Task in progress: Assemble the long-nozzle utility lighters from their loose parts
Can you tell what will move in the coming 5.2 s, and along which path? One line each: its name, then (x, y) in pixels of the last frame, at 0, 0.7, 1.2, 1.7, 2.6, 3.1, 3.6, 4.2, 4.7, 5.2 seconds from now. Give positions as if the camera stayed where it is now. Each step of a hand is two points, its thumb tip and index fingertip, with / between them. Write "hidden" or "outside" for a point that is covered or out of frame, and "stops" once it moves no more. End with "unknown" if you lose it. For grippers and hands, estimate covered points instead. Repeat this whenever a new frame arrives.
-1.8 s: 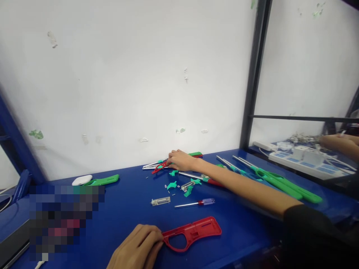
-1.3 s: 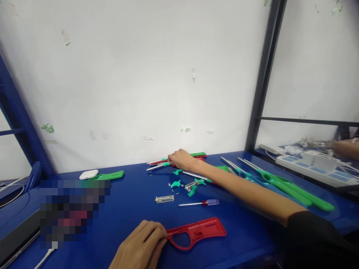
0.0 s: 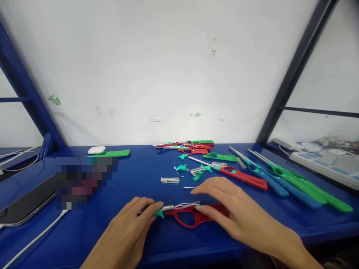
red lighter casing half: (195, 214) (196, 216) (196, 216) (197, 217) (196, 218) (199, 219) (199, 219) (198, 219) (197, 220) (201, 219)
metal nozzle with green collar and wires: (158, 212) (154, 211) (155, 210) (156, 210) (153, 211) (145, 213) (142, 213) stops
green plastic trigger: (198, 176) (198, 176) (198, 176) (198, 176) (198, 176) (198, 176) (191, 184) (179, 197) (183, 207) (183, 208)
left hand: (149, 214)/(164, 206) (156, 213)/(173, 212) (151, 214)/(176, 213) (153, 212)/(176, 213) (155, 212)/(173, 213) (184, 196)/(192, 198) (209, 175)/(205, 165) (186, 203)/(189, 192) (181, 205)/(186, 202) (185, 210)/(183, 203)
right hand: (199, 211)/(191, 197) (203, 222)/(196, 214) (201, 211)/(200, 214) (202, 208)/(205, 216) (202, 216)/(205, 218) (202, 217)/(205, 219) (201, 216)/(204, 219) (201, 216)/(205, 218) (201, 222)/(203, 221) (205, 213)/(201, 212)

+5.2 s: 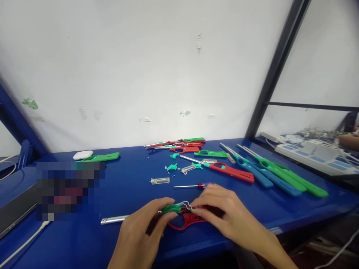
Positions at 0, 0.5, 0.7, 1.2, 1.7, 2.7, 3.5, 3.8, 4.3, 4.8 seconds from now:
red lighter casing half: (189, 218) (192, 215) (192, 214) (192, 216) (194, 219) (191, 212) (185, 212) stops
metal nozzle with green collar and wires: (125, 219) (141, 214) (137, 216) (141, 216) (142, 217) (141, 212) (121, 218) (117, 220) (116, 222) (116, 224)
green plastic trigger: (171, 209) (179, 210) (181, 213) (182, 214) (183, 219) (181, 213) (182, 210) (182, 210) (182, 209) (180, 207)
left hand: (173, 211)/(171, 204) (164, 217)/(176, 204) (166, 216)/(178, 208) (167, 217)/(179, 210) (166, 220)/(180, 215) (166, 215)/(178, 209) (161, 205)/(172, 201) (164, 205)/(170, 208) stops
right hand: (194, 211)/(190, 211) (195, 206)/(191, 208) (195, 205)/(191, 208) (196, 207)/(190, 211) (196, 213)/(196, 216) (192, 211)/(182, 207) (184, 217)/(176, 206) (183, 215)/(176, 206) (184, 213)/(174, 205) (182, 213)/(174, 208)

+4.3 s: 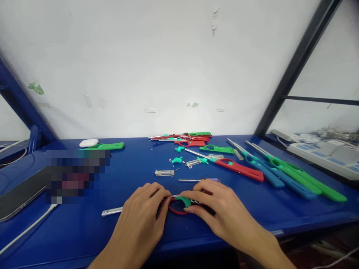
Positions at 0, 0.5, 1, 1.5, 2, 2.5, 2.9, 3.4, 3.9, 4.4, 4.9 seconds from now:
metal nozzle with green collar and wires: (119, 210) (120, 212) (122, 212) (126, 211) (129, 210) (130, 210) (129, 208) (126, 209) (128, 209) (131, 203) (122, 218)
left hand: (166, 195)/(172, 199) (166, 195)/(172, 199) (165, 194)/(172, 201) (169, 199)/(181, 191) (171, 201)/(183, 206) (168, 202)/(181, 206) (171, 201)/(184, 197) (167, 197)/(176, 199) (168, 197)/(177, 200) (163, 198)/(184, 196) (174, 203)/(183, 201)
right hand: (188, 206)/(178, 197) (186, 206)/(178, 200) (185, 204)/(173, 198) (199, 198)/(196, 200) (198, 196)/(191, 201) (198, 205)/(193, 206) (202, 200)/(196, 209) (202, 199)/(200, 210) (204, 198)/(200, 210) (195, 199)/(192, 205) (196, 196)/(193, 202)

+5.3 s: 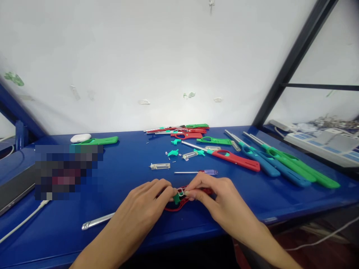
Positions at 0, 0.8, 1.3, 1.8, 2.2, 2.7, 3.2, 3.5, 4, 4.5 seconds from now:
metal nozzle with green collar and wires: (112, 216) (112, 216) (111, 215) (96, 217) (146, 203) (148, 201) (152, 200) (154, 199) (137, 202) (127, 202)
left hand: (172, 197)/(176, 197) (165, 194)/(180, 194) (165, 193)/(180, 193) (152, 195)/(172, 187) (150, 200)/(156, 205) (144, 198)/(157, 206) (149, 201)/(166, 200) (151, 200)/(162, 210) (150, 199)/(160, 198) (148, 202)/(154, 185)
right hand: (187, 190)/(185, 197) (187, 194)/(186, 200) (192, 200)/(184, 200) (189, 211)/(172, 203) (189, 210)/(172, 202) (189, 209)/(172, 203) (189, 208)/(172, 201) stops

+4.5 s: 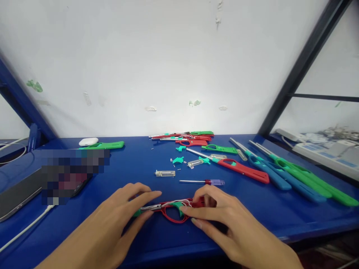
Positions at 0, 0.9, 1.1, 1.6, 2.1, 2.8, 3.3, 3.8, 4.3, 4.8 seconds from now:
red lighter casing half: (187, 210) (187, 209) (187, 212) (189, 211) (195, 211) (192, 207) stops
metal nozzle with green collar and wires: (140, 211) (115, 216) (118, 214) (118, 214) (116, 214) (140, 208) stops
clear fuel tank: (165, 173) (165, 173) (165, 173) (165, 173) (165, 173) (164, 176) (155, 155) (141, 160) (143, 158) (144, 157)
clear fuel tank: (195, 163) (195, 163) (195, 163) (195, 163) (191, 165) (187, 162) (189, 160) (187, 160) (192, 158) (192, 160)
left hand: (154, 211)/(160, 193) (164, 203)/(177, 206) (165, 205)/(178, 207) (163, 205)/(175, 209) (163, 206)/(177, 202) (156, 177)/(161, 178) (154, 152)/(153, 144) (151, 144)/(152, 141) (158, 146)/(158, 146) (159, 150)/(154, 158)
right hand: (195, 221)/(176, 210) (196, 224)/(177, 212) (197, 225)/(177, 214) (193, 228)/(179, 210) (196, 163)/(195, 168) (193, 162)/(191, 166) (193, 167)/(197, 165) (191, 162)/(192, 165) (199, 160)/(202, 157) (195, 160)/(193, 160)

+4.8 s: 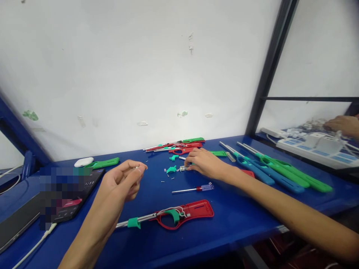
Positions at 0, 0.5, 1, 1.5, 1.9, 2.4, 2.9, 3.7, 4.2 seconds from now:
clear fuel tank: (185, 168) (189, 174) stops
red long-nozzle lighter: (246, 173) (246, 173) (246, 173) (246, 173) (220, 168) (222, 165) (225, 168) stops
left hand: (148, 164)/(145, 171) (152, 164)/(143, 168) (144, 158)/(147, 161) (145, 161)/(148, 165) (148, 163)/(149, 166) (148, 164)/(150, 167) (151, 165)/(152, 169) (150, 166)/(151, 168) (150, 166)/(153, 171)
right hand: (188, 168)/(186, 168) (190, 166)/(189, 167) (198, 166)/(199, 162) (199, 170)/(195, 166) (204, 164)/(203, 159) (204, 160)/(204, 157) (202, 171)/(202, 170) (203, 170)/(205, 174) (197, 187)/(193, 183)

